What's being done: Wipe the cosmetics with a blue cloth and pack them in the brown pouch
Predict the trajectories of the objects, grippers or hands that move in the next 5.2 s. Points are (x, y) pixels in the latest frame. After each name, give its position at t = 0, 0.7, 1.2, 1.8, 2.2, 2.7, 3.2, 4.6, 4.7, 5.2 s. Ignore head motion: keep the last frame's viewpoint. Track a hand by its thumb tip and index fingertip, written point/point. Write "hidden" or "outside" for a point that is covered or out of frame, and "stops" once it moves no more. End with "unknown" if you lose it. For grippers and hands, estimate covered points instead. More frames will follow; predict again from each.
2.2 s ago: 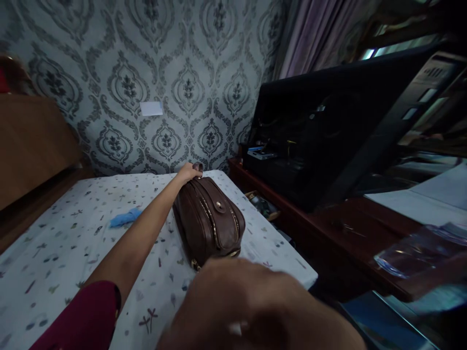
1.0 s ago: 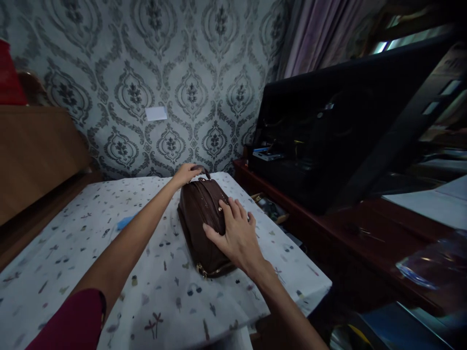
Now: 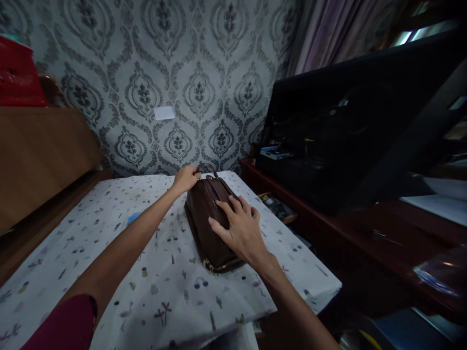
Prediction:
left hand: (200, 174)/(197, 179) (211, 178)/(212, 177) (219, 173)/(215, 176) (202, 176)/(199, 179) (200, 176)/(199, 180) (212, 177)/(211, 176) (222, 178)/(218, 180) (207, 179)/(200, 182) (206, 179)/(200, 182) (210, 183)/(203, 188)
right hand: (211, 218)/(217, 204) (224, 222)/(232, 204) (223, 222)/(231, 204) (225, 218)/(225, 200) (221, 213)/(216, 208) (228, 223)/(236, 203) (217, 211)/(223, 194) (226, 230)/(229, 208) stops

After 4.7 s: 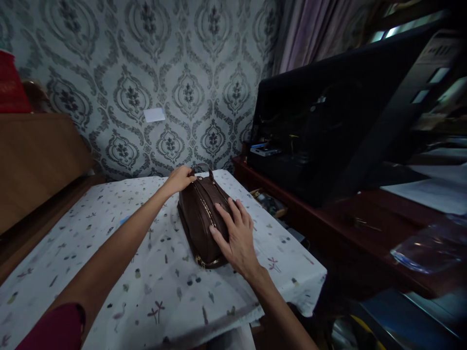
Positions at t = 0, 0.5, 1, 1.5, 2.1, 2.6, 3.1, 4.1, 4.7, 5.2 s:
left hand: (195, 178)/(189, 182) (200, 182)/(193, 187) (211, 182)/(209, 179) (214, 176)/(210, 180) (216, 180)/(210, 181) (216, 175)/(209, 179) (215, 176)/(209, 180) (214, 180)/(211, 182) (199, 183)/(193, 187) (202, 186)/(195, 192)
right hand: (214, 226)/(216, 206) (213, 225)/(215, 206) (220, 222)/(228, 201) (211, 197)/(217, 188) (211, 196)/(216, 190) (216, 197)/(219, 192) (220, 202)/(221, 207) (225, 201)/(224, 203) (223, 198)/(225, 209) (223, 197)/(226, 209)

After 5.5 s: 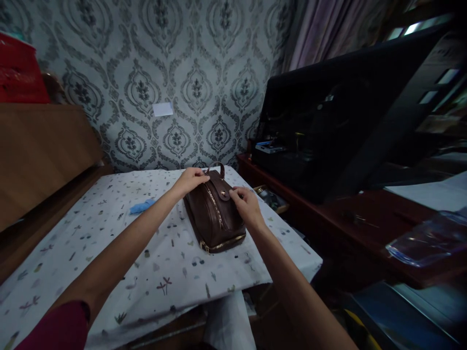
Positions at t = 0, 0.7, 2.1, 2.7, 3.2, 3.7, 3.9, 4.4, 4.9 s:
left hand: (210, 178)/(202, 181) (223, 175)/(218, 175) (211, 183)/(207, 190) (230, 183)/(228, 182) (231, 178)/(226, 180) (234, 182)/(228, 185) (237, 187)/(230, 189) (217, 188)/(211, 190) (213, 189)/(210, 193)
right hand: (229, 190)/(230, 200) (232, 195)/(229, 195) (231, 196)/(232, 199) (233, 201)/(231, 198) (236, 206)/(232, 198) (236, 206)/(235, 195) (237, 206)/(236, 196) (222, 221)/(232, 204) (222, 222)/(232, 204)

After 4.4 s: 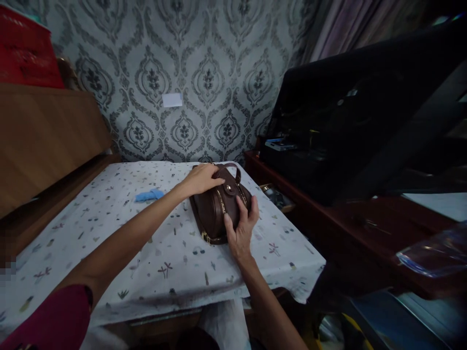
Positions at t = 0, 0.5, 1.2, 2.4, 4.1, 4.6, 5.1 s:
left hand: (223, 180)/(217, 182) (219, 180)/(215, 185) (240, 184)/(239, 180) (224, 182)/(217, 186) unknown
right hand: (226, 213)/(237, 197) (226, 214)/(237, 197) (241, 212)/(254, 198) (230, 213)/(255, 198) unknown

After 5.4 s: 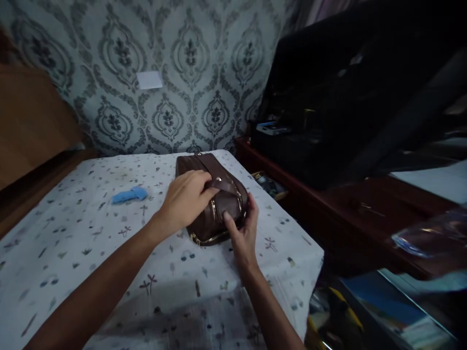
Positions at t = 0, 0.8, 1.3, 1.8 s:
left hand: (211, 187)/(207, 195) (215, 218)/(219, 224) (222, 222)/(223, 222) (223, 221)/(225, 221)
right hand: (224, 211)/(246, 192) (226, 211)/(250, 191) (252, 209)/(246, 203) (252, 210)/(247, 208)

